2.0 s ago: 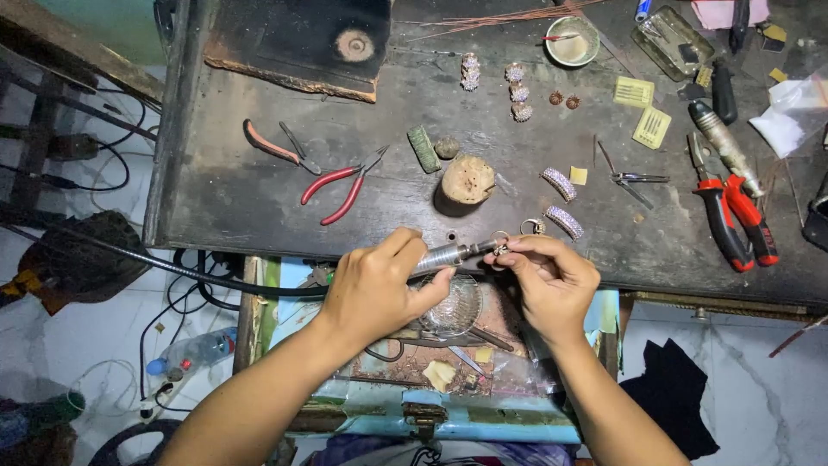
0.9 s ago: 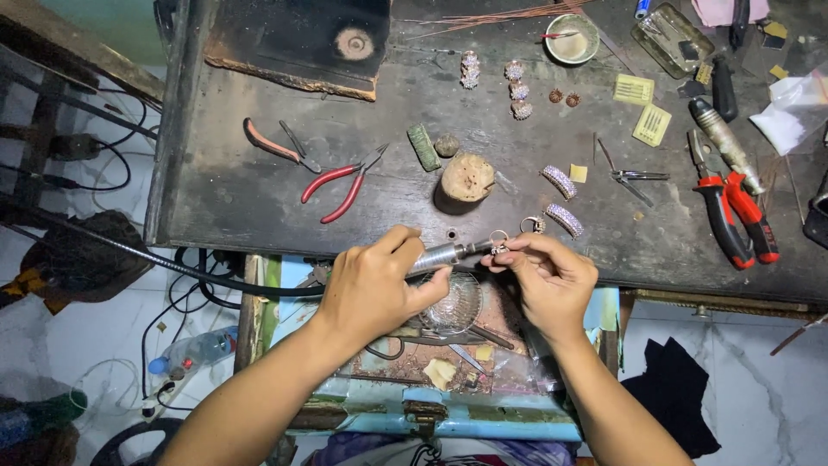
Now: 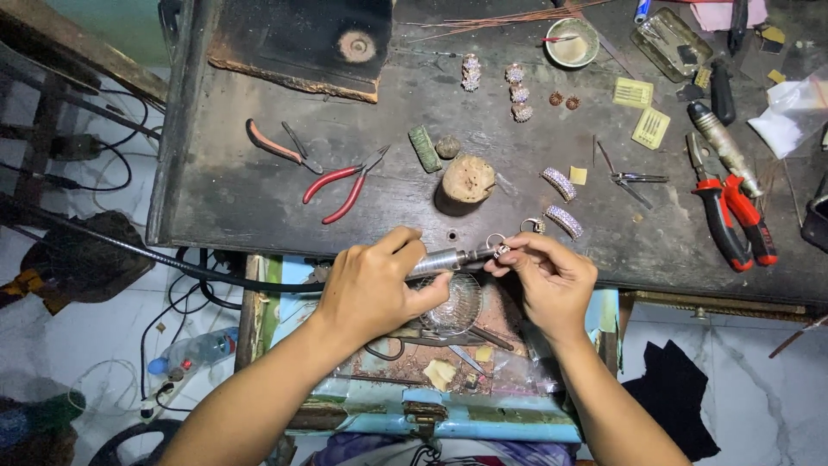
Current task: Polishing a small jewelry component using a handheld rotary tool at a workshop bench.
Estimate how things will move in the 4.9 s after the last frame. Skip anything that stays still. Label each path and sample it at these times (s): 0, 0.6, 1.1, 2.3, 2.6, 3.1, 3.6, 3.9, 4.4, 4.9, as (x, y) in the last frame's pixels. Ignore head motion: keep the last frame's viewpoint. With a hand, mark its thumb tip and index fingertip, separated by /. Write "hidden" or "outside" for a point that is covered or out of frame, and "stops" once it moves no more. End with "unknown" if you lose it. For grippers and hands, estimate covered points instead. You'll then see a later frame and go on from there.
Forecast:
silver rotary tool handpiece: (433, 263) (433, 263) (433, 262) (432, 260) (431, 264) (430, 261) (432, 258) (433, 260) (428, 260) (422, 246)
left hand: (443, 277)/(417, 266) (442, 277)/(418, 266) (445, 276)/(417, 265) (442, 273)/(416, 262) (444, 276)/(418, 265) (443, 274)/(415, 263) (444, 271)/(415, 268) (448, 271)/(416, 271) (442, 272)/(412, 268) (434, 258)/(412, 248)

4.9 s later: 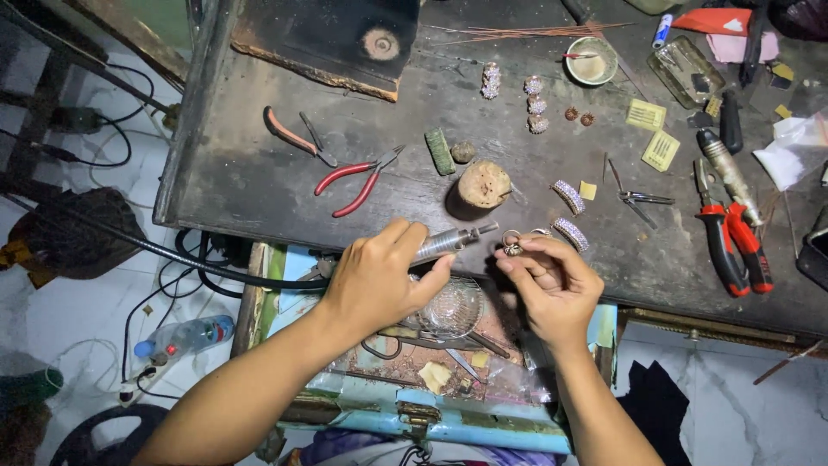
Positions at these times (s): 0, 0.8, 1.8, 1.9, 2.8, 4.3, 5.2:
silver rotary tool handpiece: (433, 246) (446, 257) (443, 264) (441, 261) (447, 265) (449, 264) (447, 257)
left hand: (445, 259)/(423, 247) (451, 272)/(440, 258) (451, 278)/(434, 270) (450, 273)/(431, 265) (452, 278)/(434, 272) (454, 281)/(434, 270) (453, 274)/(431, 265)

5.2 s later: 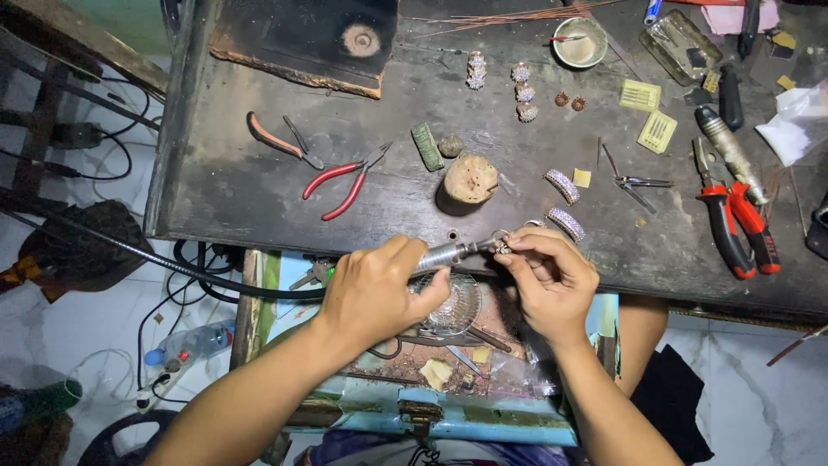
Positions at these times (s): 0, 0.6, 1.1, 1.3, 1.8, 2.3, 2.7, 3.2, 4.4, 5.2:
right hand: (502, 250)/(512, 247) (500, 252)/(512, 246) (504, 249)/(512, 244) (505, 250)/(513, 243) (506, 252)/(520, 232) (505, 253)/(512, 237) (505, 253)/(512, 237) (508, 253)/(521, 228) (504, 256)/(513, 231) (504, 256)/(510, 233)

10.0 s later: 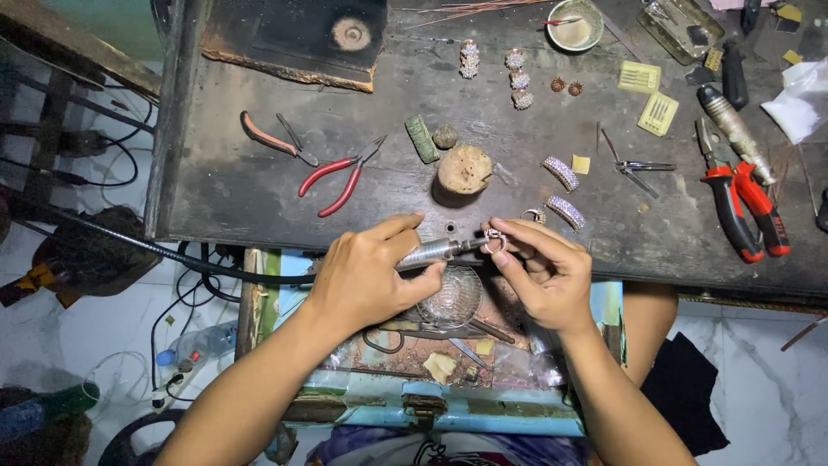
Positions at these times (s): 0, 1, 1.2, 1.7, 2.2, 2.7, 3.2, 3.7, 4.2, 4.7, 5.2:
silver rotary tool handpiece: (427, 252) (427, 256) (427, 253) (424, 248) (421, 235) (422, 242) (429, 250) stops
left hand: (437, 268)/(411, 259) (435, 272)/(412, 260) (435, 268)/(412, 257) (434, 264)/(411, 255) (429, 250)/(408, 243) (432, 253)/(411, 247) (440, 263)/(413, 257) stops
right hand: (495, 253)/(498, 224) (493, 252)/(496, 227) (493, 252)/(493, 227) (495, 252)/(496, 225) (508, 240)/(514, 212) (496, 248)/(508, 236) (486, 248)/(502, 247) stops

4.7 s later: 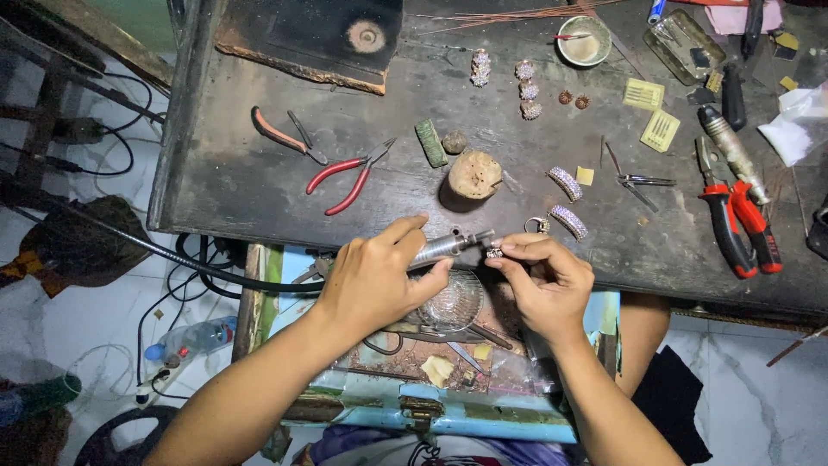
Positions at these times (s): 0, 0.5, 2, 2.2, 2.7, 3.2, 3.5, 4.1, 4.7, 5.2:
right hand: (492, 255)/(506, 255) (492, 254)/(505, 256) (493, 255)/(508, 253) (493, 255)/(507, 253) (494, 256)/(508, 254) (497, 251)/(509, 251) (497, 257)/(538, 227) (497, 251)/(502, 252) (491, 251)/(495, 254) (489, 253)/(492, 254)

